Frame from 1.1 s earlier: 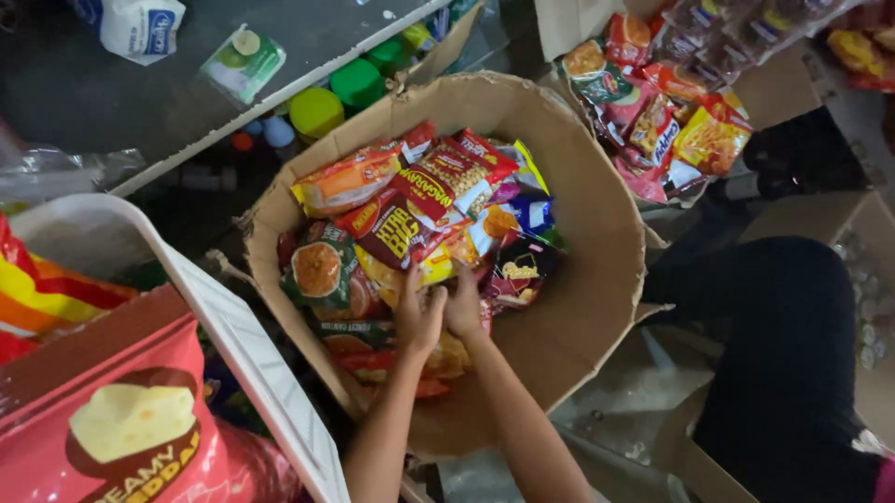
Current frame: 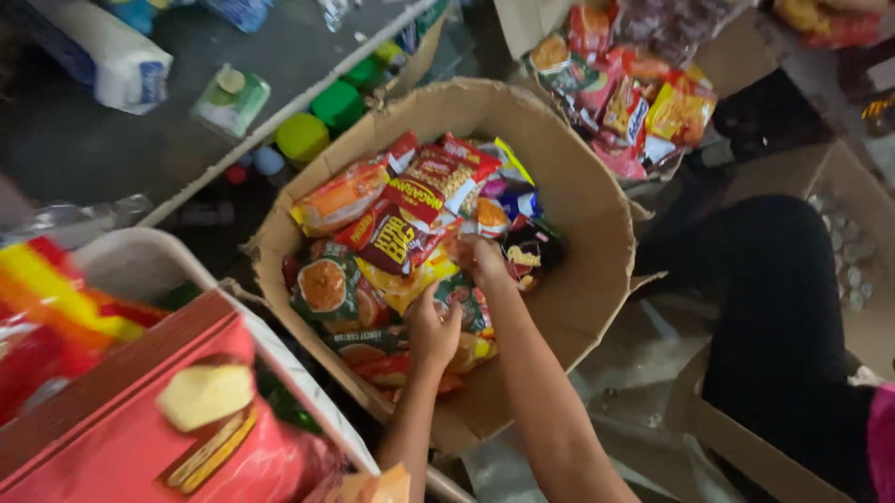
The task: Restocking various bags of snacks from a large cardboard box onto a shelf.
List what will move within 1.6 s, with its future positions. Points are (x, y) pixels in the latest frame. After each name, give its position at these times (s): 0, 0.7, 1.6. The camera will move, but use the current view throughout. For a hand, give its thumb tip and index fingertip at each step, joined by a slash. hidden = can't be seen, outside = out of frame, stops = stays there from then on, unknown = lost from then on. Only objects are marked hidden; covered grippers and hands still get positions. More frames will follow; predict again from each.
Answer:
left hand: (459, 299)/(439, 279) outside unknown
right hand: (465, 236)/(461, 235) outside outside

